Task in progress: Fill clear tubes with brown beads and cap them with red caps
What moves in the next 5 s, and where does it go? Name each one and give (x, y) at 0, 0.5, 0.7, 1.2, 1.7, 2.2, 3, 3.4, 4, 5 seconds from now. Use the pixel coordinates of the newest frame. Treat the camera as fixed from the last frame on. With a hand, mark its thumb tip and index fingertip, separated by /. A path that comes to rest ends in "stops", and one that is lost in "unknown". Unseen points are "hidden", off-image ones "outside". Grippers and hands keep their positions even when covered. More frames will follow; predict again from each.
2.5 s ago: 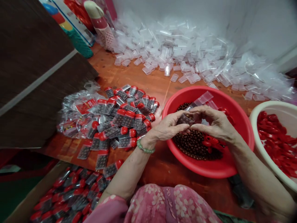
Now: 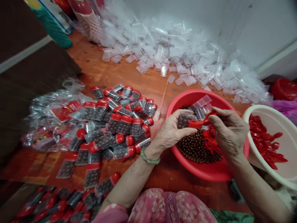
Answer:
clear plastic tube: (185, 121) (185, 122) (186, 122) (188, 126) (189, 127) (188, 122) (191, 127) (165, 113) hidden (138, 129)
red cap: (197, 125) (197, 126) (199, 124) (195, 120) (193, 120) (191, 115) (193, 120) (167, 106) hidden (139, 121)
left hand: (201, 132)/(194, 115) (202, 132)/(193, 116) (199, 131)/(195, 116) (200, 133)/(198, 129) (199, 135)/(198, 131) (201, 128)/(197, 125) (206, 135)/(201, 130) (173, 111)/(171, 109) (157, 106)/(156, 94) (170, 114)/(175, 106)
right hand: (207, 117)/(211, 110) (198, 131)/(193, 118) (201, 126)/(200, 116) (196, 124)/(196, 118) (193, 124)/(193, 121) (180, 136)/(189, 109) (185, 133)/(190, 113) (188, 128)/(190, 107) (194, 116)/(184, 113) (181, 118)/(178, 111)

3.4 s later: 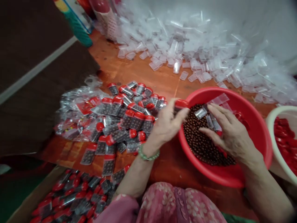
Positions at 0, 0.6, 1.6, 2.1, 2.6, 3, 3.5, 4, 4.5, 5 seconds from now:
clear plastic tube: (179, 111) hidden (148, 126) stops
red cap: (181, 104) hidden (150, 118) stops
clear plastic tube: (200, 113) (200, 115) (194, 114) (192, 122) (190, 130) (196, 126) (204, 123) (211, 128) (205, 125) (205, 128)
red plastic basin: (225, 136) (225, 136) (222, 134) (221, 130) (221, 131) (223, 132) (224, 136) stops
left hand: (188, 109)/(185, 107) (170, 103)/(170, 91) (183, 112)/(189, 104) (184, 113)/(189, 105) (184, 112)/(189, 105) (184, 111)/(189, 105) (207, 131)/(209, 110) (219, 135)/(219, 122) (215, 129)/(214, 123) (218, 132)/(216, 126)
right hand: (202, 128)/(206, 106) (207, 116)/(196, 112) (194, 117)/(190, 109) (190, 135)/(186, 133) (191, 136)/(186, 127) (199, 131)/(192, 121) (211, 130)/(198, 118) (219, 137)/(213, 115) (212, 132)/(214, 123) (229, 113)/(227, 114)

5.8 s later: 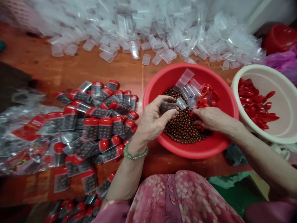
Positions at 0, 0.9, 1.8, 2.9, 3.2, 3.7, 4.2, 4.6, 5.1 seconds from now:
clear plastic tube: (168, 107) (169, 108) (168, 105) (169, 105) (167, 106) (167, 105) (170, 104) (172, 106) (174, 110)
red cap: (193, 114) (171, 92) (184, 98) (169, 98) (169, 100) (172, 94) (173, 96) (171, 96) (172, 99)
left hand: (179, 110)/(176, 103) (177, 114)/(176, 102) (173, 108)/(174, 102) (173, 108)/(174, 107) (174, 107)/(171, 111) (162, 88)/(174, 95) (171, 99)/(176, 104) (173, 101)/(177, 104) (173, 103)/(175, 107)
right hand: (197, 120)/(196, 118) (171, 93)/(164, 88) (185, 99)/(178, 95) (165, 115)/(160, 101) (169, 106)/(161, 105) (178, 101)/(177, 89) (170, 115)/(165, 87) (166, 114)/(162, 87) (165, 114)/(163, 93)

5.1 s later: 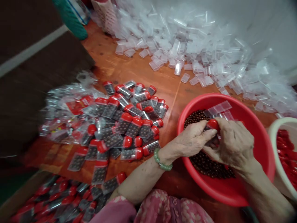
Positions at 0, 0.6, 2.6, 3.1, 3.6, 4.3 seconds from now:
clear plastic tube: (212, 136) (133, 96) (141, 97) stops
red cap: (213, 125) (139, 95) (143, 91) stops
clear plastic tube: hidden (209, 128) (201, 141) (204, 134) (211, 134) (208, 129)
left hand: (220, 132)/(217, 135) (149, 98)/(147, 88) (211, 146)/(211, 143) (212, 144)/(215, 120) (221, 143)/(224, 136) (221, 138)/(219, 130)
right hand: (202, 137)/(211, 118) (229, 119)/(224, 115) (197, 135)/(200, 140) (203, 134)/(199, 134) (234, 141)/(230, 143) (229, 140)/(225, 137)

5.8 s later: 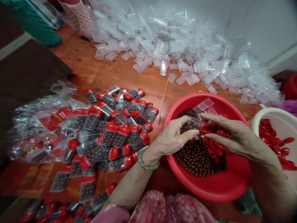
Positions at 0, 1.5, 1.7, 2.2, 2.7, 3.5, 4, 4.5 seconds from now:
red cap: (206, 130) (216, 116) (210, 119) (212, 125) (205, 124) (206, 127) (215, 117) (200, 119)
left hand: (206, 132)/(198, 130) (199, 132)/(201, 126) (200, 132)/(202, 126) (198, 131)/(201, 129) (198, 131)/(201, 129) (198, 133)/(203, 131) (199, 131)/(201, 128) (199, 130)/(199, 129)
right hand: (206, 135)/(198, 115) (213, 121)/(221, 114) (207, 124)/(213, 113) (216, 131)/(213, 124) (209, 131)/(204, 124) (215, 134)/(206, 128) (217, 122)/(219, 108) (203, 126)/(202, 116)

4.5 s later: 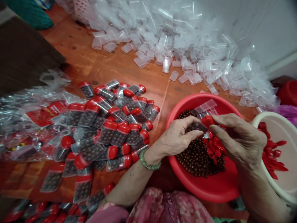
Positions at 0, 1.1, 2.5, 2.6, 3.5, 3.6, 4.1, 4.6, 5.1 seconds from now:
clear plastic tube: (197, 126) (197, 127) (201, 138) (199, 135) (128, 108) (113, 106) (111, 110) stops
red cap: (207, 121) (206, 123) (203, 125) (200, 122) (131, 97) (115, 96) (114, 101) stops
long clear nested tubes: (206, 107) (206, 107) (206, 107) (206, 107) (206, 107) (206, 107) (206, 107) (208, 112) (220, 128)
left hand: (204, 132)/(204, 131) (203, 131)/(201, 133) (217, 130)/(202, 131) (210, 125)/(201, 130) (138, 102)/(130, 86) (121, 102)/(113, 89) (177, 115)/(178, 106) (200, 121)/(199, 112) (236, 132)/(219, 132)
right hand: (209, 128)/(211, 119) (199, 135)/(206, 115) (190, 133)/(198, 116) (191, 132)/(199, 114) (216, 115)/(212, 112) (214, 112)/(210, 109) (212, 106)/(211, 102) (209, 111)/(209, 108) (237, 129)/(220, 108)

